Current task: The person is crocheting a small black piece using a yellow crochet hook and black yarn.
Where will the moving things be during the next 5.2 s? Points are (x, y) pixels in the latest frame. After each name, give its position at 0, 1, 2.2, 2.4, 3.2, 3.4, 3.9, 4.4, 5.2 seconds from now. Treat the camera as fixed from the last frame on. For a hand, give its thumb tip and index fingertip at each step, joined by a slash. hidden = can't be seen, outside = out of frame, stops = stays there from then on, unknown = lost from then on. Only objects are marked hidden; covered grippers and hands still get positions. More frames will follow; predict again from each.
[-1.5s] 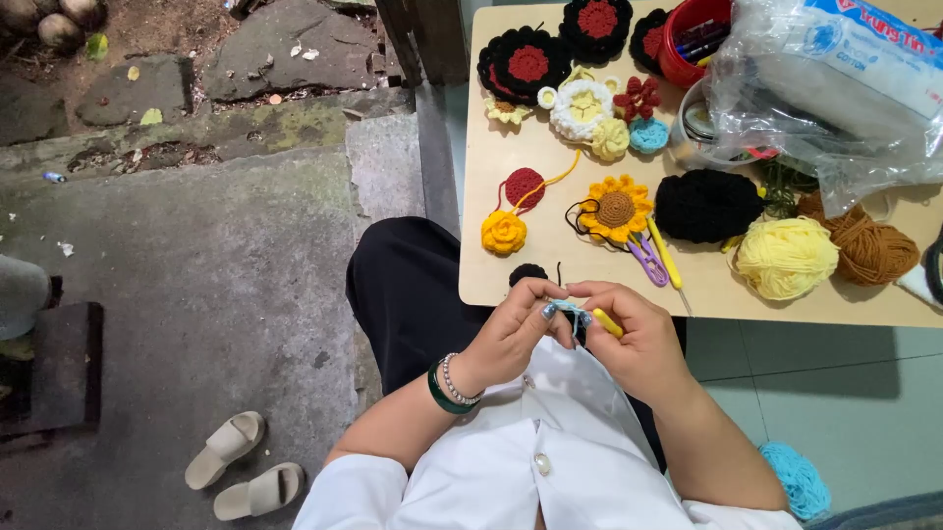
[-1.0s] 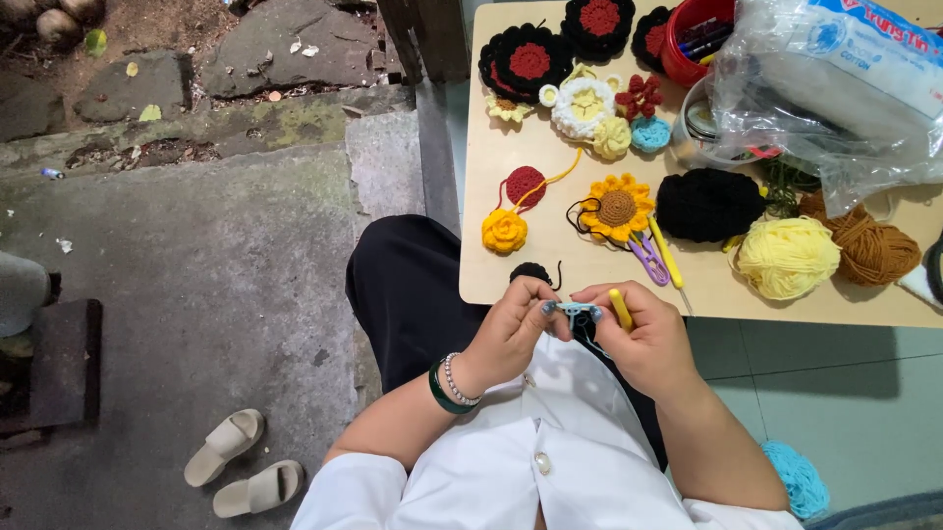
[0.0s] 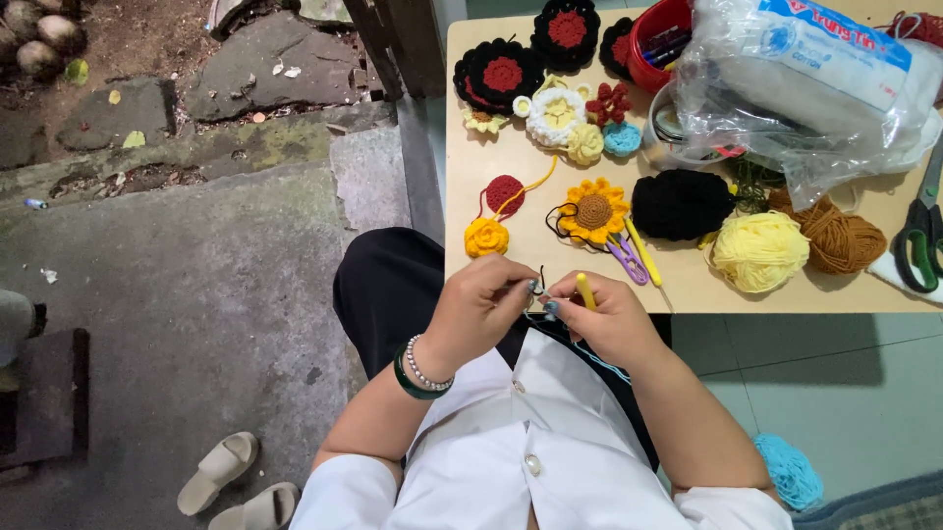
yellow crochet hook: (586, 293) (599, 282) (603, 285) (599, 290) (561, 326) (570, 309) (585, 287) (600, 290) (654, 257)
left hand: (526, 282)/(537, 275) (547, 303)/(554, 263) (537, 302)/(556, 297) (556, 317)/(563, 312) (534, 293)/(545, 285) (533, 299)/(541, 294) (535, 311)/(530, 278) (528, 296)/(537, 292) (509, 291)/(522, 292)
right hand: (554, 307)/(547, 300) (549, 289)/(551, 276) (551, 293)/(562, 279) (547, 294)/(555, 282) (543, 299)/(537, 304) (541, 296)/(544, 296) (547, 291)/(551, 289) (594, 279)/(577, 260) (607, 253)/(598, 258)

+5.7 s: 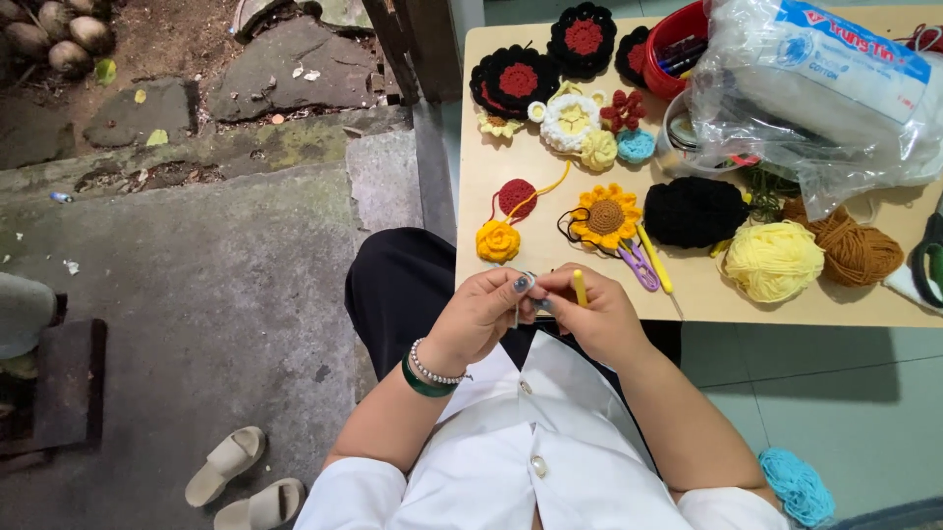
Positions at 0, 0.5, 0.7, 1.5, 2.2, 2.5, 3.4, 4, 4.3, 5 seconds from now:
yellow crochet hook: (581, 289) (589, 288) (609, 273) (562, 317) (623, 347) (597, 361) (613, 364) (607, 372) (599, 376) (608, 374)
light blue yarn crochet piece: (528, 293) (539, 295) (547, 296) (543, 298) (527, 293) (536, 298) (539, 304) (536, 304) (542, 309) (541, 314)
left hand: (527, 280)/(536, 292) (530, 284)/(541, 300) (527, 303)/(550, 313) (545, 306)/(550, 323) (534, 293)/(561, 284) (548, 298)/(572, 286) (546, 296)/(571, 286) (537, 302)/(565, 291) (540, 306)/(568, 286) (541, 311)/(570, 294)
right hand: (542, 301)/(534, 282) (547, 298)/(539, 294) (566, 275)/(556, 274) (533, 296)/(533, 278) (582, 327)/(573, 313) (561, 331)/(556, 319) (576, 340)/(567, 325) (570, 348)/(561, 333) (562, 349)/(554, 334) (572, 353)/(564, 334)

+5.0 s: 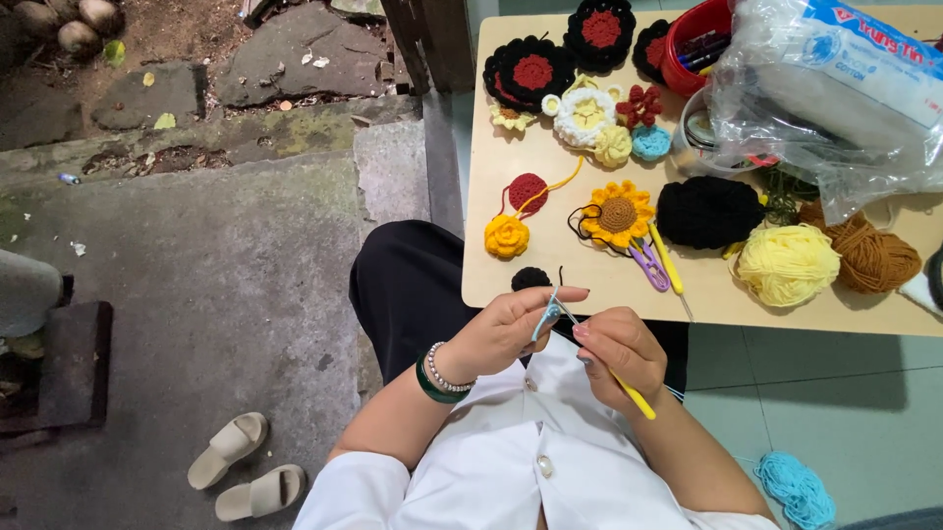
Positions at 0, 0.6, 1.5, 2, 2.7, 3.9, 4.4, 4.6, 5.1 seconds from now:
yellow crochet hook: (616, 375) (636, 351) (635, 358) (636, 368) (636, 375) (622, 377) (630, 380) (636, 378) (644, 381)
light blue yarn crochet piece: (550, 312) (559, 303) (554, 311) (556, 318) (557, 309) (567, 291) (573, 295) (580, 295) (589, 317)
left hand: (550, 309)/(579, 292) (551, 304)/(590, 303) (558, 303)/(558, 327) (554, 322)/(534, 350) (555, 312)/(555, 344) (555, 295)/(564, 276) (550, 301)/(558, 286) (564, 307)/(568, 297) (572, 332)/(596, 328)
right hand: (580, 352)/(572, 333) (612, 338)/(596, 321) (596, 352)/(586, 346) (591, 352)/(574, 363) (604, 351)/(583, 359) (596, 333)/(580, 339) (604, 332)/(589, 338) (607, 330)/(596, 339) (617, 330)/(602, 340)

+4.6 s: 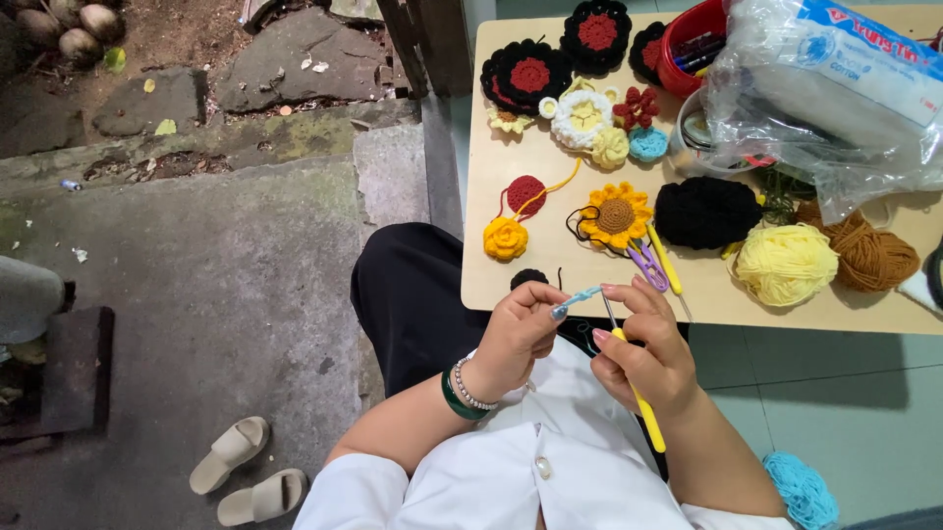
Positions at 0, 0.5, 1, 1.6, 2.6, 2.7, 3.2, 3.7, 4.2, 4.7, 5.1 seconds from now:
yellow crochet hook: (634, 380) (642, 383) (652, 386) (605, 323) (604, 304) (601, 305) (583, 334) (571, 339) (607, 303) (612, 318) (629, 318)
light blue yarn crochet piece: (578, 297) (586, 319) (570, 318) (559, 307) (555, 309) (553, 313) (546, 313) (545, 313) (557, 327) (569, 328) (574, 330)
left hand: (562, 309)/(565, 300) (570, 334)/(593, 330) (567, 322)/(583, 322) (554, 305)/(567, 287) (553, 310)/(566, 289) (556, 313)/(566, 292) (551, 301)/(562, 302) (545, 296)/(555, 305) (564, 311)/(567, 329) (572, 326)/(569, 338) (571, 335)/(568, 348)
right hand: (604, 332)/(593, 341) (615, 332)/(600, 342) (612, 349)/(596, 352) (573, 315)/(573, 303) (559, 307)/(563, 313) (555, 312)/(562, 320) (550, 326)/(545, 332) (543, 337)/(549, 339) (562, 323)/(553, 317) (574, 328)/(567, 325) (583, 330)/(580, 326)

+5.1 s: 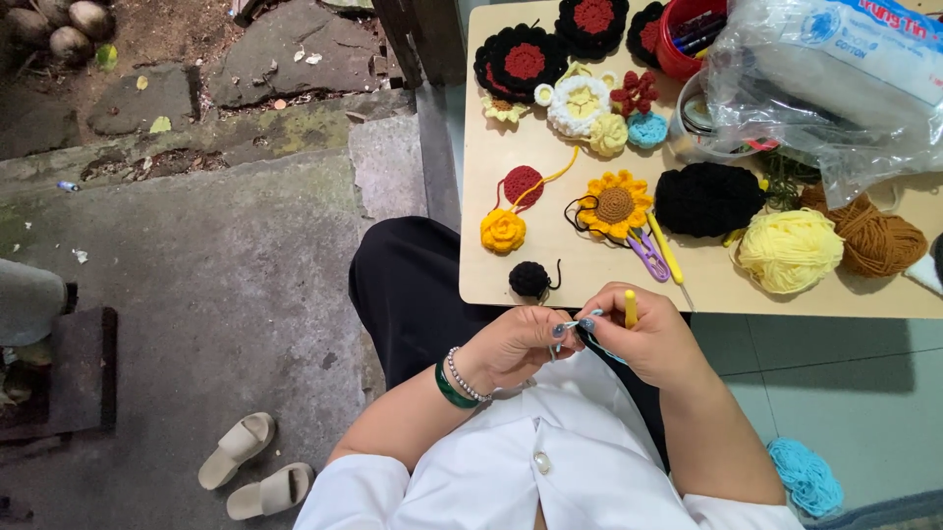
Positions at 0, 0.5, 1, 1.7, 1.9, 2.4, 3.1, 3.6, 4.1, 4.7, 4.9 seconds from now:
yellow crochet hook: (631, 309) (646, 304) (644, 312) (639, 318) (641, 316) (621, 322) (603, 322) (600, 325) (594, 322) (606, 315) (609, 315)
left hand: (572, 327)/(570, 341) (567, 321)/(569, 336) (565, 322)/(566, 335) (566, 334)/(563, 349) (565, 335)/(562, 349) (572, 328)/(580, 313) (567, 320)/(572, 315) (560, 323)/(565, 315) stops
right hand: (584, 322)/(581, 318) (602, 303)/(592, 306) (591, 320)/(587, 299) (597, 322)/(592, 325) (599, 323)/(595, 325) (592, 318)/(577, 318) (593, 322)/(580, 328) (597, 324)/(574, 308) (582, 321)/(570, 317) (582, 317)/(565, 302) (574, 312)/(571, 313)

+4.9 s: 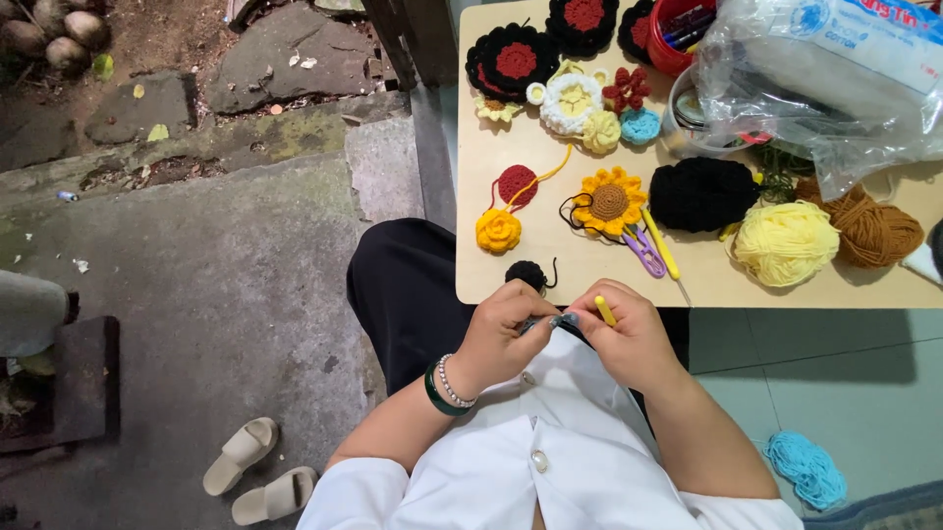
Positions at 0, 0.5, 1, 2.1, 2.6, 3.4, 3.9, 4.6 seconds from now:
yellow crochet hook: (606, 312) (729, 323) hidden (704, 348) stops
light blue yarn crochet piece: (561, 319) (502, 294) (519, 250) (538, 281) (541, 290) (545, 295) (543, 298) (534, 300)
left hand: (553, 318)/(559, 314) (493, 292)/(509, 283) (500, 268)/(526, 274) (522, 295)/(549, 295) (525, 305)/(550, 304) (529, 309)/(553, 311) (527, 312)/(550, 314) (518, 315)/(542, 317)
right hand: (571, 310)/(567, 311) (730, 330)/(719, 341) (712, 264)/(722, 279) (659, 295)/(681, 290) (682, 305)/(712, 300) (651, 312)/(668, 311) (651, 306)/(660, 301) (677, 284)/(711, 275)

